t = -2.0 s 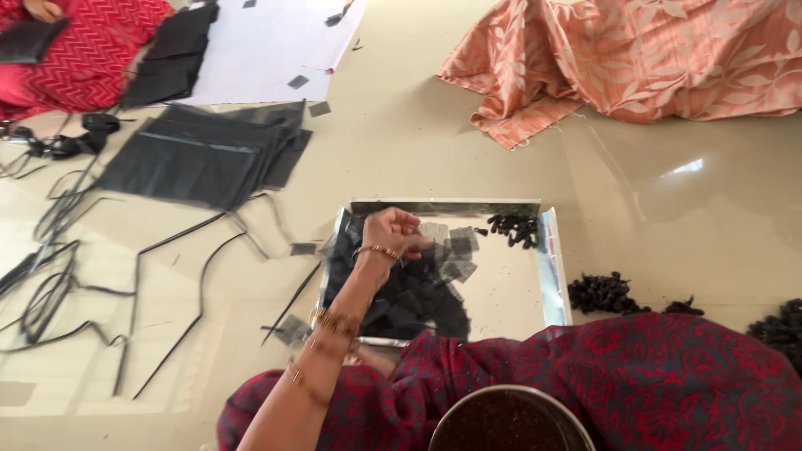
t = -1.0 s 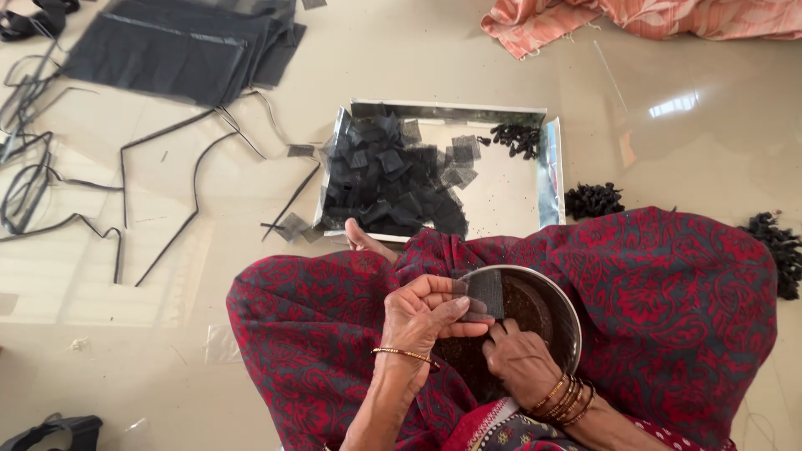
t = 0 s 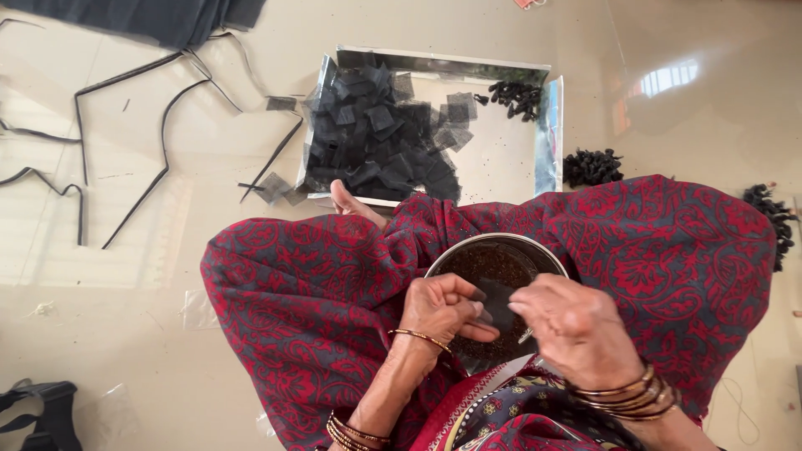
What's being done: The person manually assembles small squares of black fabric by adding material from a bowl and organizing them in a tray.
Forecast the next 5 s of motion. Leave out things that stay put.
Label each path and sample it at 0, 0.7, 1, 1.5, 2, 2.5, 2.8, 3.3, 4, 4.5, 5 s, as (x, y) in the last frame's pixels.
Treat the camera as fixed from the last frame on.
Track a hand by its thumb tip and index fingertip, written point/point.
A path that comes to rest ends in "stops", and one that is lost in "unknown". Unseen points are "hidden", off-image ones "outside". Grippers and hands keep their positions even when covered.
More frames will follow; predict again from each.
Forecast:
left hand: (476, 304)/(481, 297) (466, 303)/(470, 301) (475, 312)/(476, 310) (476, 315)/(478, 312) (484, 311)/(485, 308) (466, 321)/(477, 302) (489, 324)/(491, 296) (495, 312)/(494, 309) (480, 300)/(481, 296) (492, 311)/(493, 307) (485, 313)/(483, 305)

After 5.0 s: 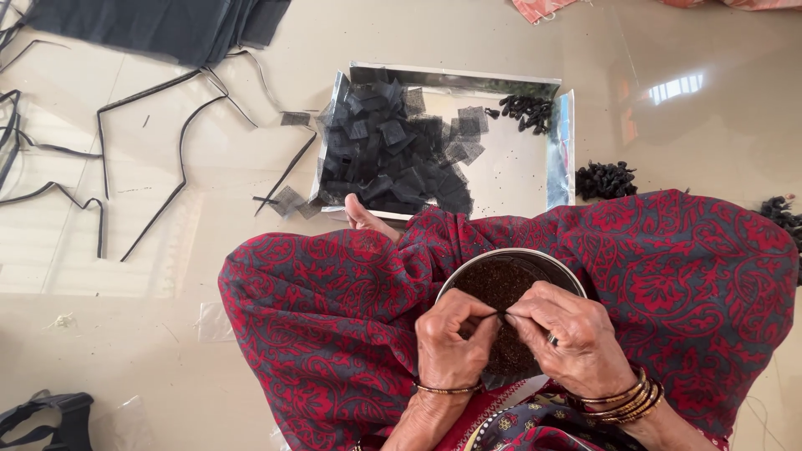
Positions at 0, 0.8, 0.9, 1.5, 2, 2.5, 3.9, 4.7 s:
small black fabric square: (501, 316) (501, 323) (503, 323) (497, 313) (504, 332) (501, 362) (521, 373) (510, 377)
left hand: (492, 318)/(489, 310) (480, 335)/(491, 320) (482, 337)/(493, 322) (487, 313)/(494, 306) (493, 331)/(491, 328) (494, 350)/(494, 348) (500, 391)/(509, 381) (503, 389)/(495, 380)
right hand: (514, 317)/(514, 312) (502, 341)/(499, 317) (498, 338)/(501, 319) (505, 315)/(503, 307) (514, 334)/(501, 301) (540, 404)/(509, 355) (531, 368)/(537, 387) (550, 411)/(522, 374)

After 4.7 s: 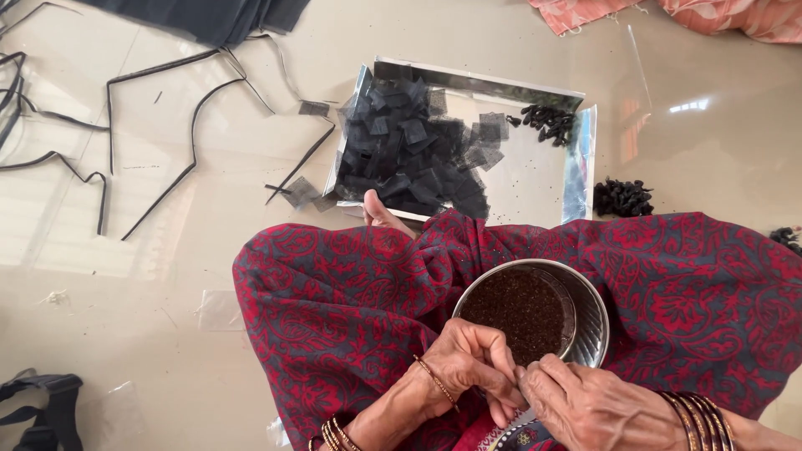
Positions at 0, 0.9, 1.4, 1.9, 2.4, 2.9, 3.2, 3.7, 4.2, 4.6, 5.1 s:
small black fabric square: (519, 380) (531, 374) (520, 397) (532, 384) (516, 383) (519, 379) (523, 370) (515, 392) (515, 402) (520, 399) hidden
left hand: (512, 391)/(505, 382) (514, 369)/(516, 369) (507, 391)/(514, 389) (508, 400)/(515, 391) (505, 380)/(502, 379) (509, 382)/(511, 380) (521, 380)/(520, 368) (506, 391)/(505, 393) (504, 393)/(508, 395) (513, 397)/(513, 397) (508, 395)/(530, 355)
right hand: (555, 416)/(529, 377) (550, 368)/(550, 373) (558, 421)/(528, 391) (539, 381)/(550, 397) (538, 395)/(506, 356) (543, 398)/(532, 376) (527, 361)/(540, 381) (550, 415)/(517, 369) (546, 429)/(522, 396) (550, 422)/(533, 395) (530, 368)/(539, 385)

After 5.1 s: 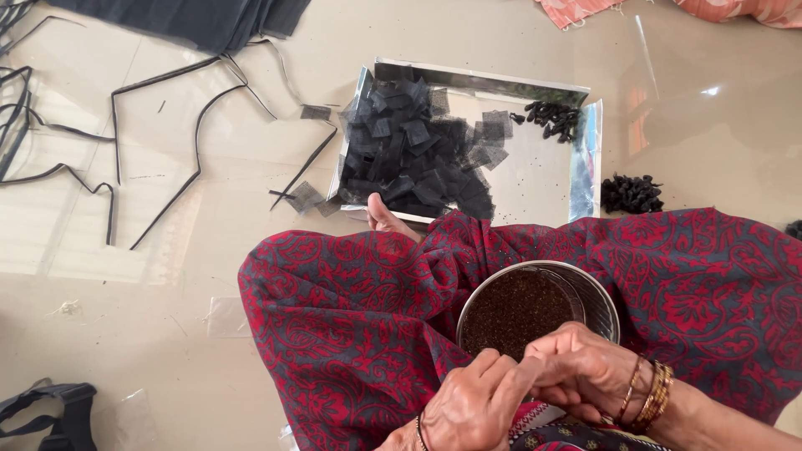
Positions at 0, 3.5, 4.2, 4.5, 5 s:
small black fabric square: hidden (474, 129) (500, 314) (498, 313) (507, 322)
left hand: (512, 401)/(532, 360) (479, 136)/(467, 126) (479, 300)/(478, 302) (480, 311)/(485, 301) (496, 324)/(504, 315)
right hand: (535, 371)/(545, 389) (500, 335)/(499, 321) (502, 381)/(501, 377) (541, 354)/(539, 346) (518, 333)/(520, 328)

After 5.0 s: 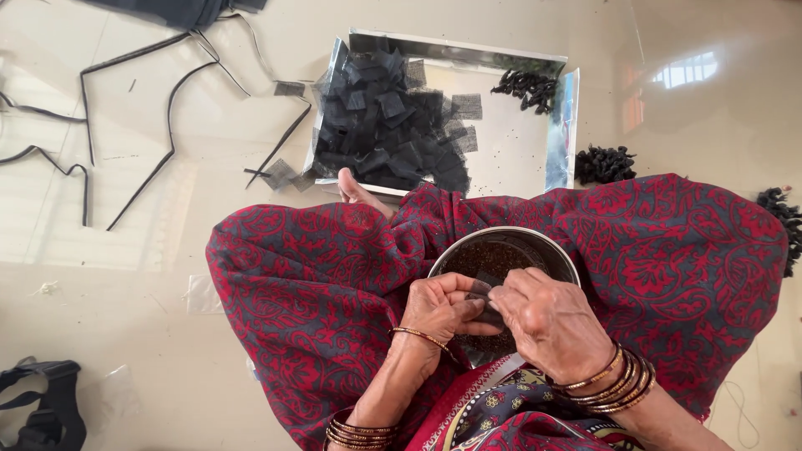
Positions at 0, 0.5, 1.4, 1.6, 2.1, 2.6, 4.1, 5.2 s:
small black fabric square: (490, 299) (479, 287) (490, 298) (491, 300) (490, 303) (495, 304) (497, 305) (490, 306)
left hand: (480, 301)/(488, 293) (463, 286)/(470, 277) (478, 298)/(485, 292) (479, 299)/(486, 293) (475, 300)/(484, 296) (477, 298)/(479, 300) (484, 296)/(489, 294) (480, 311)/(481, 302)
right hand: (499, 308)/(501, 303) (528, 313)/(523, 310) (506, 306)/(509, 301) (514, 310)/(501, 295) (519, 304)/(509, 296) (515, 309)/(509, 309) (514, 327)/(500, 300) (507, 313)/(497, 305)

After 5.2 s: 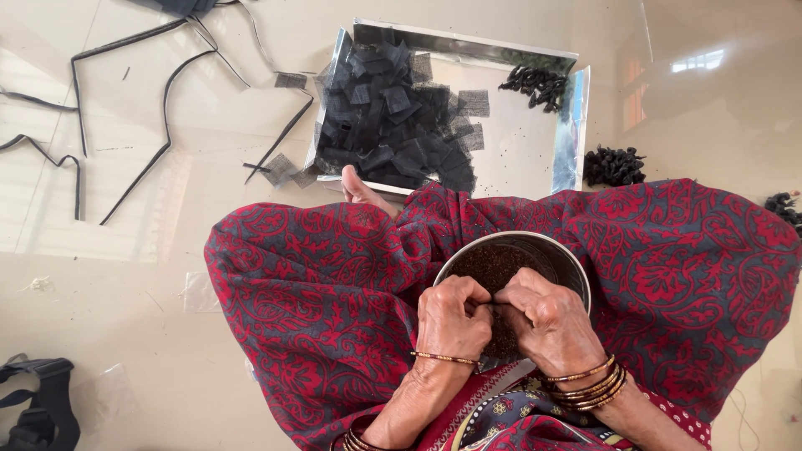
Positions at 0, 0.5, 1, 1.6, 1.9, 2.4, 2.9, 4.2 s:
small black fabric square: (493, 302) (499, 306) (487, 310) (505, 316) (511, 322) (506, 341) (517, 356) (507, 372)
left hand: (482, 307)/(483, 298) (486, 304)/(487, 300) (477, 293)/(475, 291) (504, 320)/(501, 308) (501, 323)/(498, 313) (497, 336)/(499, 329) (503, 360)/(509, 351) (494, 373)/(492, 366)
right hand: (510, 309)/(500, 301) (505, 325)/(496, 304) (498, 320)/(500, 312) (512, 311)/(512, 311) (524, 313)/(525, 311) (534, 361)/(507, 318) (534, 373)/(529, 362) (540, 399)/(513, 363)

